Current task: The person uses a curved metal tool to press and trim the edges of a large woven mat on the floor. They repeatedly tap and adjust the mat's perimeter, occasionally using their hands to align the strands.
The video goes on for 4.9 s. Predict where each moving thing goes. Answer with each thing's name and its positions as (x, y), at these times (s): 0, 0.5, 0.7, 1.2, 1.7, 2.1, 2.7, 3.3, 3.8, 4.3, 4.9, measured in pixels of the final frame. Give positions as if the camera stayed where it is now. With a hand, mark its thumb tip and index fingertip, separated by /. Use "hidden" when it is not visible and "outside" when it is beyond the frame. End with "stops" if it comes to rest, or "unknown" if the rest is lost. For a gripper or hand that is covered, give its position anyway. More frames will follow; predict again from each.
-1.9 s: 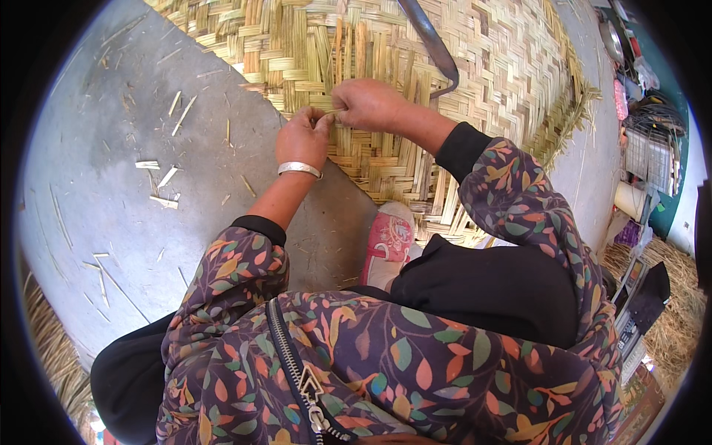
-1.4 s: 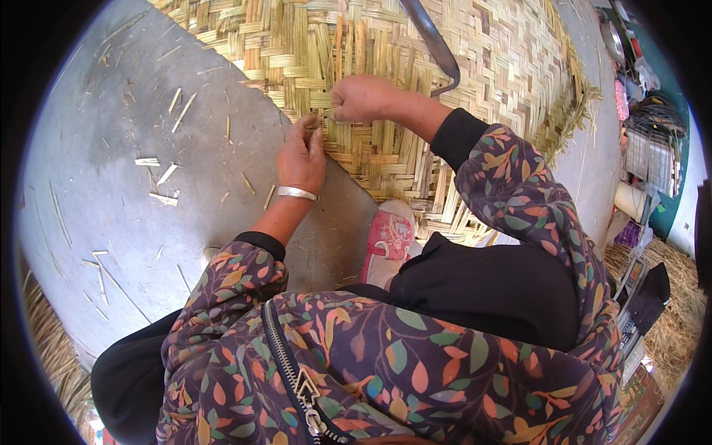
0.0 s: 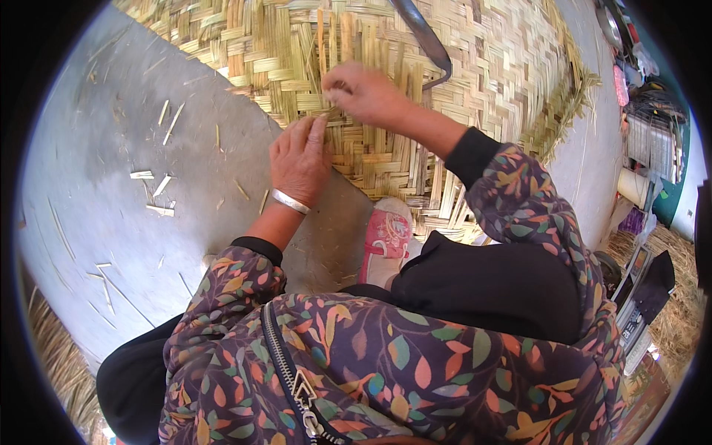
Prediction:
curved metal blade tool: (423, 36) (423, 36) (423, 36) (423, 36) (407, 18) (404, 9) (412, 50) (391, 92) (373, 90) (361, 87) (408, 126)
left hand: (325, 144)/(321, 114) (346, 144)/(328, 106) (341, 148)/(329, 112) (321, 120)/(321, 105) (298, 67)/(289, 54) (309, 49)/(300, 44) (325, 55)/(314, 60) (310, 48)/(309, 57) (317, 42)/(310, 56) (315, 46)/(307, 57) (313, 69)/(290, 66)
right hand: (330, 92)/(332, 88) (373, 65)/(373, 74) (369, 72)/(357, 80) (356, 80)/(353, 94) (427, 50)/(445, 37) (424, 55)/(421, 22) (420, 102)/(406, 75) (408, 136)/(392, 121) (378, 129)/(376, 121) (363, 123)/(365, 108) (429, 174)/(417, 142)

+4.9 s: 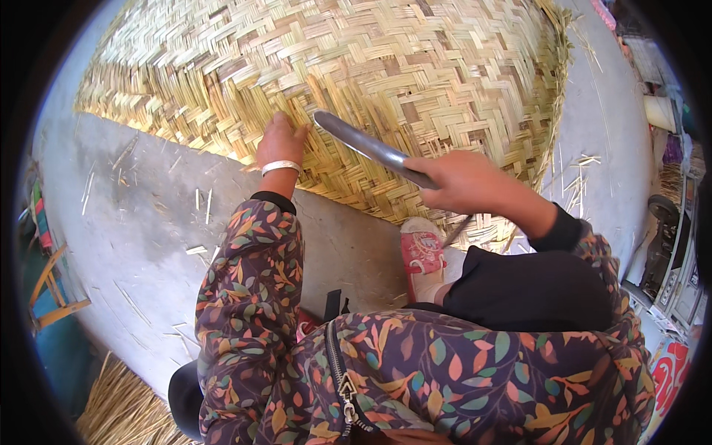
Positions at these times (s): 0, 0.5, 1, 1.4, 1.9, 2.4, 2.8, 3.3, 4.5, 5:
curved metal blade tool: (392, 159) (414, 127) (399, 142) (397, 142) (387, 121) (373, 119) (393, 142) (401, 121) (380, 172) (387, 159)
left hand: (306, 125)/(286, 129) (323, 109)/(309, 103) (324, 115)/(316, 124) (317, 86)/(305, 80) (294, 93)/(293, 93) (348, 165)/(345, 168) (306, 96)/(336, 78) (311, 101)/(309, 100) (331, 121)/(319, 127) (320, 129)/(316, 139)
right hand: (429, 193)/(413, 164) (445, 168)/(413, 130) (449, 188)/(419, 153) (441, 162)/(418, 140) (415, 142)/(401, 123) (398, 138)/(382, 121) (428, 161)/(409, 142) (429, 139)/(414, 123) (421, 205)/(388, 181) (414, 183)/(396, 170)

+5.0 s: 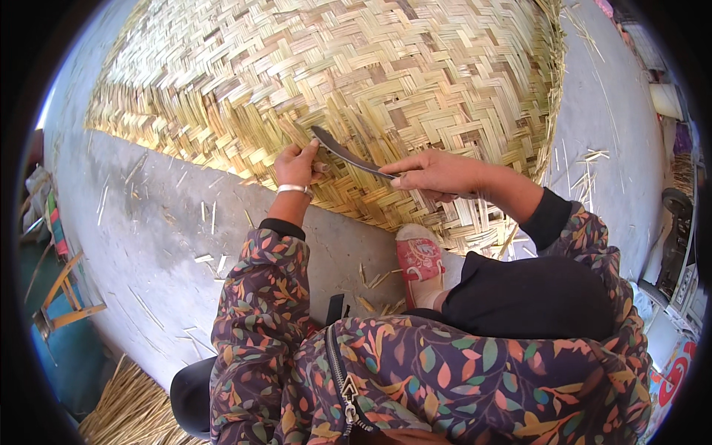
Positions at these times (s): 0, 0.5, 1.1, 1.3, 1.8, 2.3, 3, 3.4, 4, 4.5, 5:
curved metal blade tool: (369, 168) (355, 166) (353, 161) (355, 160) (399, 151) (372, 191) (374, 196) (377, 184) (370, 168) stops
left hand: (314, 141)/(311, 151) (305, 131)/(308, 141) (313, 133)/(316, 143) (320, 147)/(306, 157) (321, 135)/(314, 134) (346, 141)/(340, 142) (337, 147)/(330, 152) (331, 152)/(330, 156) (326, 139)/(329, 147) (335, 151)/(332, 160) (337, 158)/(316, 163)
right hand: (399, 190)/(385, 177) (372, 197)/(366, 173) (374, 189)/(365, 168) (376, 189)/(363, 165) (435, 188)/(409, 156) (425, 223)/(390, 200) (425, 224)/(392, 202) (418, 211)/(394, 194) (388, 201)/(379, 175) (381, 196)/(371, 168) (390, 198)/(380, 174)

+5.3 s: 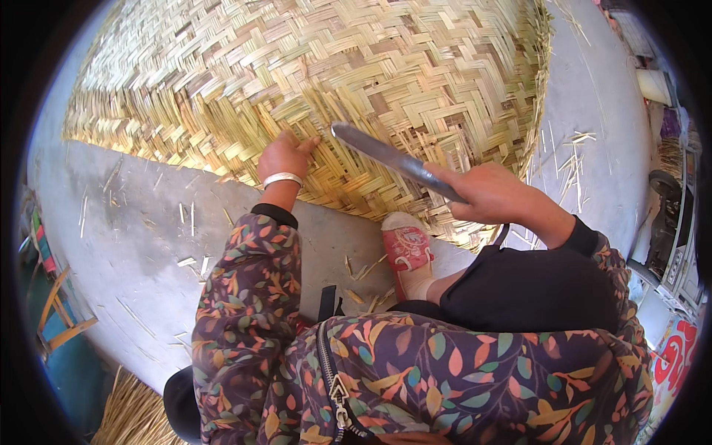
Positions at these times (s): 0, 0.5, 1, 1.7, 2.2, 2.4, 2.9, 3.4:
curved metal blade tool: (407, 167) (391, 159) (385, 127) (380, 126) (380, 180) (388, 171) (372, 159) (369, 158)
left hand: (316, 142)/(295, 152) (297, 94)/(314, 87) (303, 105)/(302, 105) (327, 178)/(327, 159) (339, 140)/(334, 145) (335, 143)/(333, 151) (333, 136)/(333, 146) (338, 134)/(333, 145)
right hand: (461, 209)/(432, 171) (444, 173)/(415, 157) (421, 145)/(404, 125) (408, 143)/(391, 125) (424, 202)/(398, 186) (421, 198)/(406, 178) (385, 187)/(378, 161) (386, 184)/(375, 157)

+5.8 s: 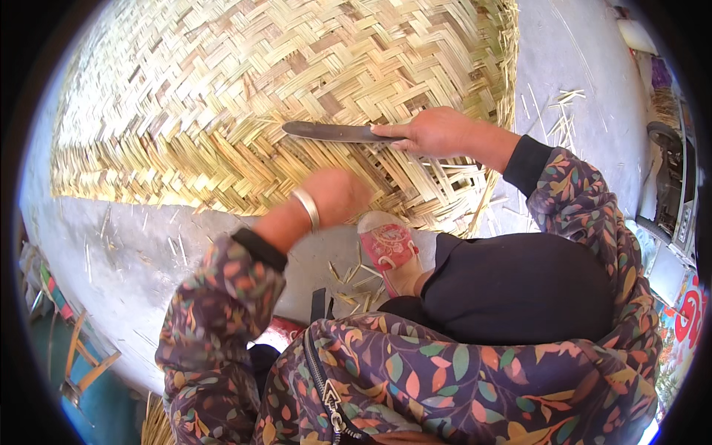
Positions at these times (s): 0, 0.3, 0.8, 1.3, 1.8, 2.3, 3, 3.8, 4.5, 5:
curved metal blade tool: (362, 135) (366, 136) (360, 128) (352, 119) (359, 114) (392, 153) (526, 167) (445, 128) (418, 138) (413, 144)
left hand: (344, 189)/(342, 190) (279, 151)/(286, 141) (285, 122)/(271, 124) (365, 220)/(362, 217) (305, 207)/(311, 205) (313, 184)/(314, 185) (307, 177)/(304, 180) (426, 160)/(412, 155) (406, 161)/(418, 141) (421, 237)/(440, 214)
right hand: (397, 149)/(378, 132) (409, 147)/(387, 130) (401, 136)/(380, 122) (389, 132)/(370, 119) (397, 140)/(375, 108) (422, 196)/(411, 141) (515, 212)/(541, 175) (462, 169)/(467, 125) (441, 166)/(441, 135) (440, 167)/(442, 130)

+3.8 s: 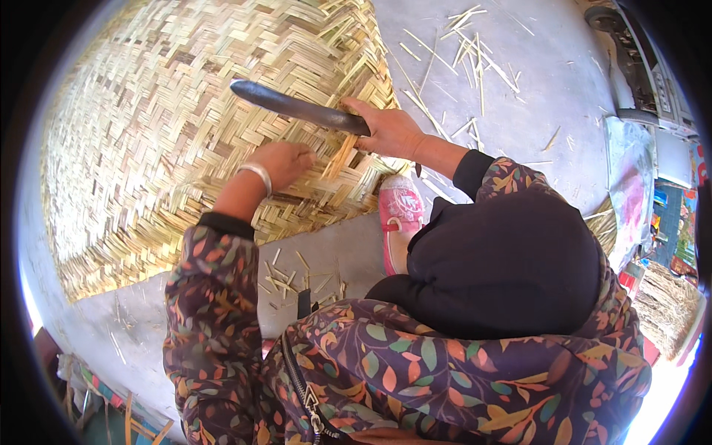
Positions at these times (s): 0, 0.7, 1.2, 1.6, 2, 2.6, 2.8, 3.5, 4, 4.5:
curved metal blade tool: (325, 117) (311, 138) (311, 145) (315, 140) (307, 126) (261, 231) (264, 200) (261, 194) (261, 192) (311, 211)
left hand: (313, 156)/(307, 156) (298, 165)/(300, 143) (343, 227)/(350, 197) (344, 216)/(330, 181) (281, 208)/(261, 189) (232, 187)/(238, 189) (234, 191)/(240, 194) (219, 188)/(227, 197) (224, 188)/(233, 197) (233, 195)/(229, 208)
right hand: (360, 145)/(347, 102) (343, 152)/(333, 123) (345, 153)/(332, 119) (353, 151)/(337, 117) (347, 161)/(314, 122) (304, 232)/(282, 221) (293, 203)/(283, 193) (287, 205)/(274, 190) (290, 201)/(276, 186) (349, 216)/(327, 204)

